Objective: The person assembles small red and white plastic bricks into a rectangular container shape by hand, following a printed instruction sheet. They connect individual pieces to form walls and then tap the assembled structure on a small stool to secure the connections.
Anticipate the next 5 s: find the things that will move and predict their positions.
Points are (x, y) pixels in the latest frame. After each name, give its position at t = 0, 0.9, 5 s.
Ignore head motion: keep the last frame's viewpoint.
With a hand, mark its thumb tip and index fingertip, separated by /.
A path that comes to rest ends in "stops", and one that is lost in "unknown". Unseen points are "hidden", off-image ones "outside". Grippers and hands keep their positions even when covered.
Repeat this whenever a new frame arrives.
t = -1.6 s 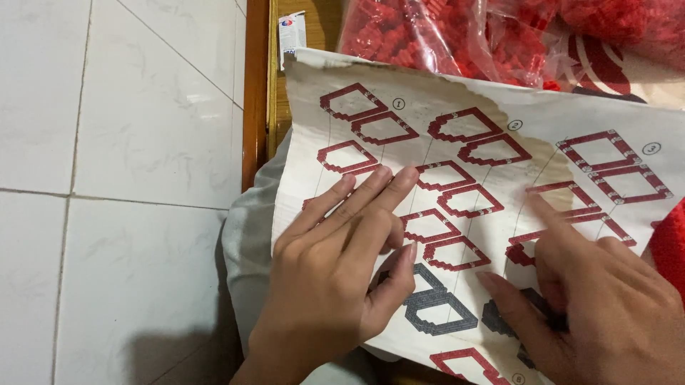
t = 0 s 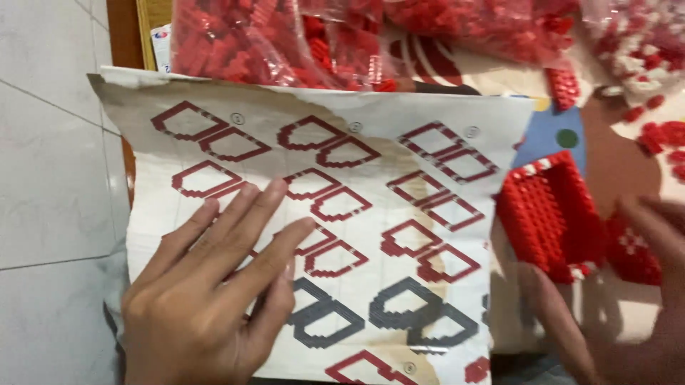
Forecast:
right hand: (538, 266)/(646, 184) outside (673, 25)/outside

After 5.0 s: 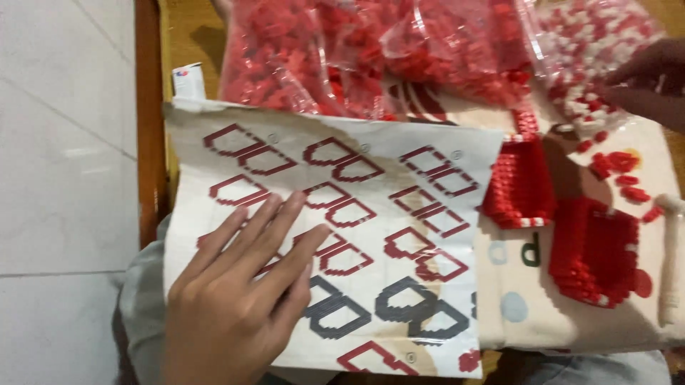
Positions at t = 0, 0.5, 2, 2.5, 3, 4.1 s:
small red brick: hidden hidden hidden (523, 323) (478, 307) (467, 311)
left hand: (307, 258)/(328, 225) (303, 265)/(329, 232) (343, 259)/(348, 239) (515, 351)/(520, 327) (501, 316)/(491, 324) (476, 315)/(473, 313)
right hand: (605, 87)/(619, 80) (601, 107)/(605, 88) unknown

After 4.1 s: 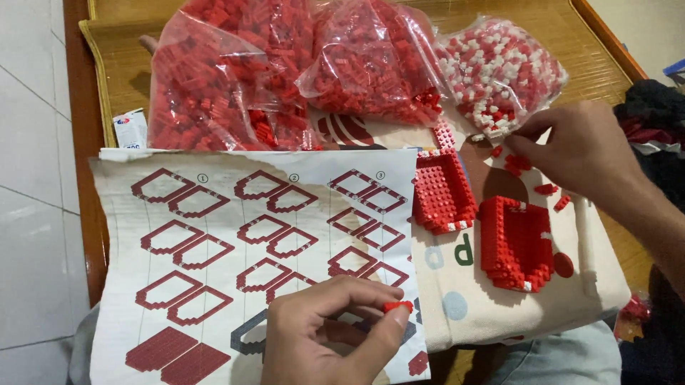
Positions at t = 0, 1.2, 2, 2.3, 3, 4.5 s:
small red brick: (398, 307) (404, 306) (386, 291) (386, 294) (387, 296) (396, 295)
small red brick: (496, 152) (465, 150) (419, 294) (413, 291) stops
left hand: (405, 309)/(405, 308) (409, 309)/(410, 307) (387, 298)/(395, 294) (388, 300)/(398, 296) (387, 308)/(397, 299) (379, 305)/(390, 305)
right hand: (509, 138)/(517, 138) (484, 155)/(482, 145) (427, 299)/(422, 284) (417, 299)/(414, 284) (412, 302)/(412, 282) (424, 295)/(425, 287)

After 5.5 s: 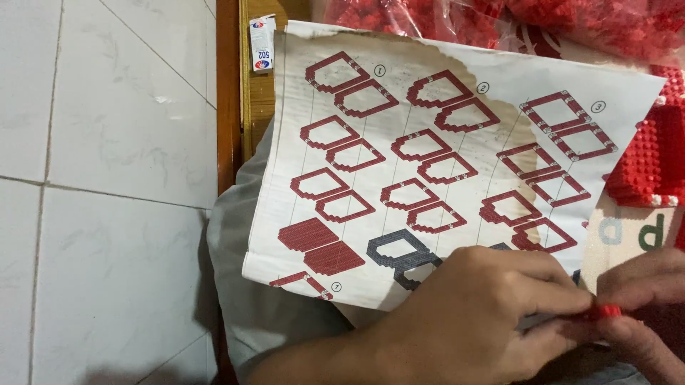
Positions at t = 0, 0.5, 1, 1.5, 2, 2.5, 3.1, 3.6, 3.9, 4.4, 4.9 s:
small red brick: (603, 311) (652, 329) hidden hidden hidden hidden hidden hidden hidden (603, 237) (588, 250)
small red brick: (614, 311) (659, 330) hidden hidden hidden hidden hidden hidden hidden hidden hidden
left hand: (576, 333)/(596, 320) (603, 330)/(605, 293) (640, 300)/(624, 280) (618, 299)/(605, 291) (617, 304)/(604, 301) (627, 314)/(591, 307) (678, 295)/(633, 257) (599, 262)/(581, 249) (574, 240)/(555, 233) (590, 254)/(563, 245) (595, 257)/(574, 245)
right hand: (605, 323)/(596, 314) (660, 327)/(646, 326) outside outside outside outside (594, 261)/(590, 239) (601, 261)/(597, 206) (625, 272)/(639, 217) (601, 254)/(593, 232) (620, 265)/(602, 236)

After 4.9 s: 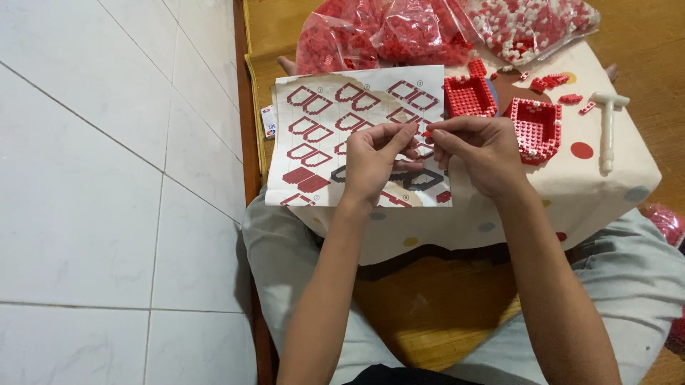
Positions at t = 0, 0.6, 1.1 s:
right hand: (439, 134)/(431, 126) (429, 144)/(425, 134) (428, 143)/(423, 139)

